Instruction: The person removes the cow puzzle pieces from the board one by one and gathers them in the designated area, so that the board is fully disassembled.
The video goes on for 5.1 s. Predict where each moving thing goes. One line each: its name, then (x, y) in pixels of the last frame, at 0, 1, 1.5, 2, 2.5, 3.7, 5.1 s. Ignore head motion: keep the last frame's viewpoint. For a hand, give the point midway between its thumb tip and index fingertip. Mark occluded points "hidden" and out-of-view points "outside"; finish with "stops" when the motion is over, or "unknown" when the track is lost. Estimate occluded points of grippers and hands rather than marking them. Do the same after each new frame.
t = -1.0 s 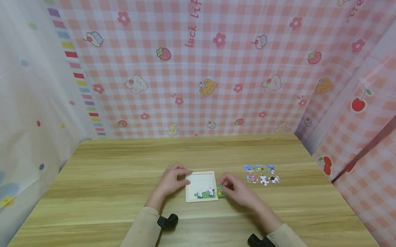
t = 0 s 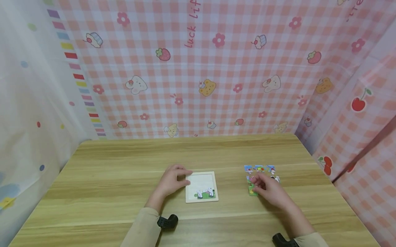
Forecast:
right hand: (249, 183) (248, 182) (229, 182) (211, 186) (201, 188) stops

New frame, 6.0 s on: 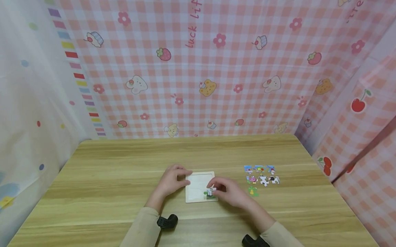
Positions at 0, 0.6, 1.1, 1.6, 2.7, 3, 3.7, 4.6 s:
puzzle piece with cow front legs: (209, 193) (228, 191) (250, 189) (263, 190) (266, 191) stops
right hand: (208, 187) (225, 186) (247, 183) (259, 184) (262, 186) (262, 186) (252, 180) (216, 185)

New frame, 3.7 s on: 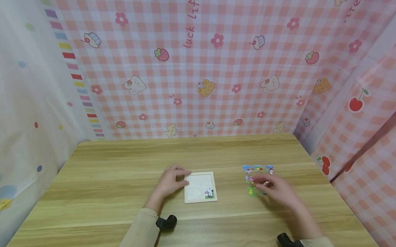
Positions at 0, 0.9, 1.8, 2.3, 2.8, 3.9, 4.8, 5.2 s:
puzzle piece with cow hind legs: (209, 193) (209, 193) (209, 194) (209, 194) (209, 193) (216, 190) (248, 189) (263, 186)
right hand: (250, 180) (215, 185) (204, 190) (205, 192) (205, 191) (213, 184) (243, 182) (259, 180)

